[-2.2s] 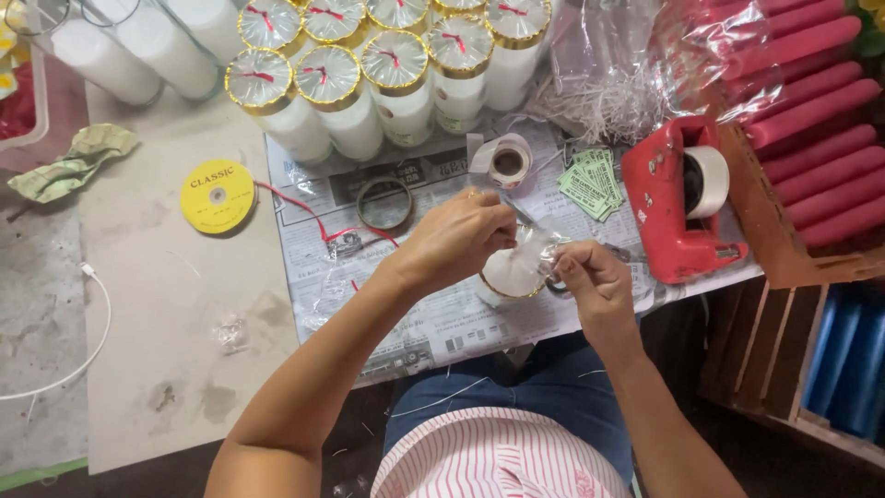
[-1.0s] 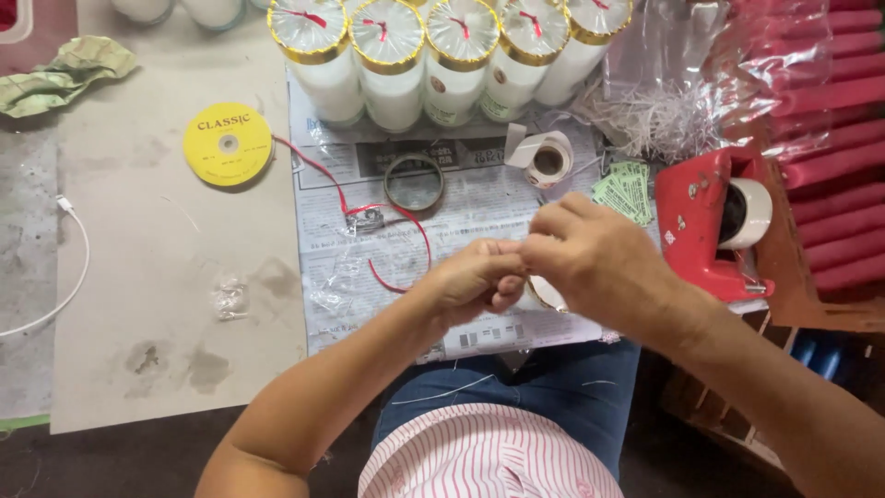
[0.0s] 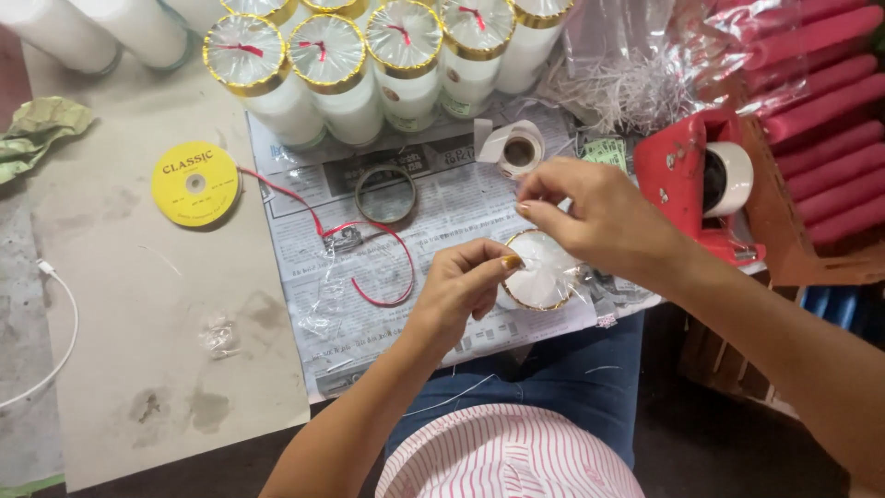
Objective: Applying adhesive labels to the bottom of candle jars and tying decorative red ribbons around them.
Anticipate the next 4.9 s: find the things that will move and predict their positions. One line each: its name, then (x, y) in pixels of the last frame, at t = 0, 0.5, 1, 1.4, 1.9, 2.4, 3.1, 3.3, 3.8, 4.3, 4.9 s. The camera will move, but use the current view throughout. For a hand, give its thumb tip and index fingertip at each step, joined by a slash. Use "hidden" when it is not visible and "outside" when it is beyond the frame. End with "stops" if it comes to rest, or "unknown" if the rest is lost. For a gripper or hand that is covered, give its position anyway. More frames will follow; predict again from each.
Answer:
black-handled scissors: (553, 235) (553, 235) (553, 235) (568, 237) (670, 340) (562, 325) (558, 219) stops
thin red ribbon: (353, 224) (353, 224) (353, 224) (353, 224) (353, 224) (353, 224) (344, 225) (344, 225) (380, 254) (400, 262) (408, 221)
left hand: (513, 265)/(517, 267) (517, 279)/(517, 288) (525, 294)/(524, 308) (510, 257)/(499, 257) (527, 237)/(518, 241) (526, 279)/(506, 291) (362, 287)/(365, 286) (422, 306)/(423, 304) (495, 337)/(493, 332) (526, 312)/(529, 315) (528, 267)/(548, 270)
right hand: (524, 215)/(520, 217) (530, 214)/(538, 217) (539, 186)/(545, 192) (570, 280)/(585, 258) (691, 399)/(637, 336) (586, 365)/(549, 338) (578, 262)/(593, 238) (614, 284)/(609, 282) (516, 334)/(512, 333) (566, 320)/(558, 320) (580, 248)/(574, 247)

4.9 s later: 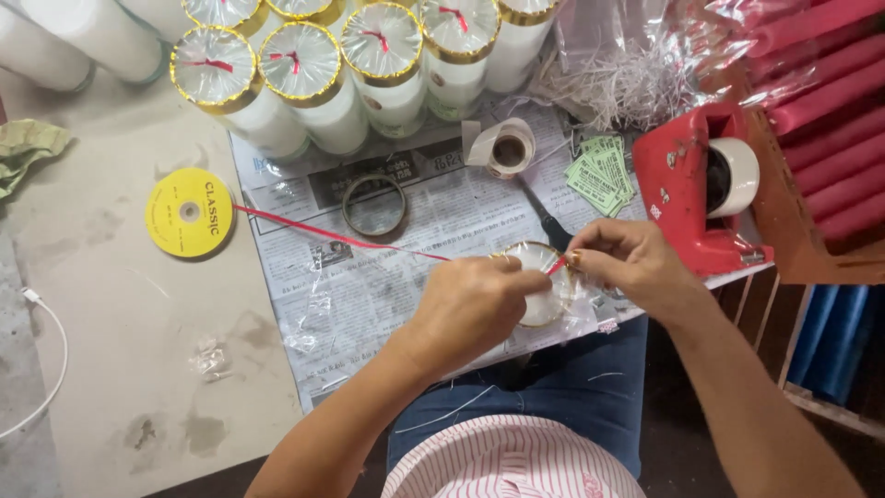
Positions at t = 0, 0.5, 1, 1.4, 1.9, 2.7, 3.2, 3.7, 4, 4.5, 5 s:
black-handled scissors: (553, 228) (553, 228) (553, 228) (553, 228) (553, 228) (553, 228) (570, 256) (552, 362) (531, 325) (540, 323) (652, 303)
thin red ribbon: (387, 248) (360, 215) (385, 211) (377, 226) (377, 222) (424, 206) (382, 242) (363, 260) (360, 262) (361, 264) (345, 289)
left hand: (518, 286)/(540, 288) (514, 262)/(515, 253) (519, 244)/(505, 246) (520, 275)/(511, 266) (527, 260)/(520, 264) (529, 299)/(522, 284) (557, 303)/(518, 215) (484, 260)/(475, 267) (488, 266)/(475, 275) (491, 271)/(481, 278) (537, 293)/(523, 220)
right hand: (573, 261)/(567, 260) (534, 259)/(528, 255) (528, 266)/(522, 271) (540, 277)/(530, 270) (539, 265)/(536, 256) (554, 233)/(551, 231) (578, 282)/(585, 262) (572, 429)/(527, 377) (544, 372)/(505, 336) (550, 369)/(517, 343) (634, 359)/(644, 276)

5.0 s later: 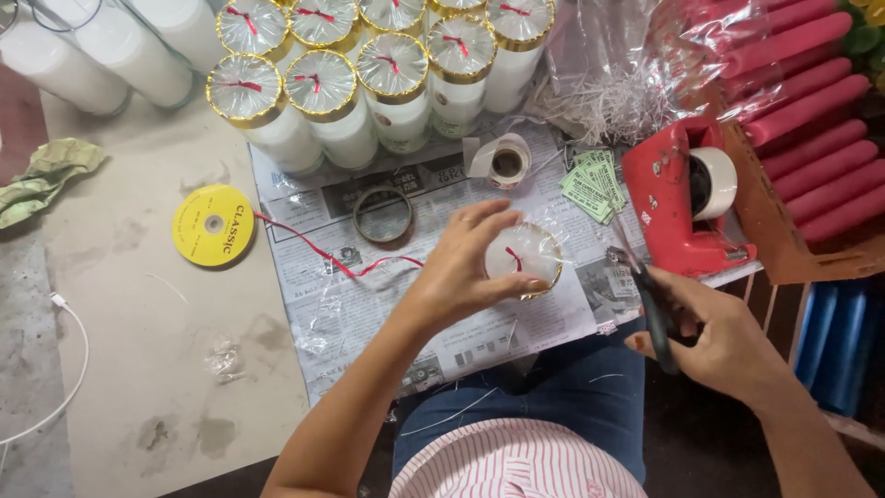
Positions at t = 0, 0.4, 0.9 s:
black-handled scissors: (646, 295) (590, 284) (590, 278)
left hand: (537, 279)/(522, 216) (534, 240)/(535, 238) (567, 254)/(561, 257)
right hand: (632, 348)/(638, 269) (609, 350)/(591, 268) (625, 302)/(580, 267)

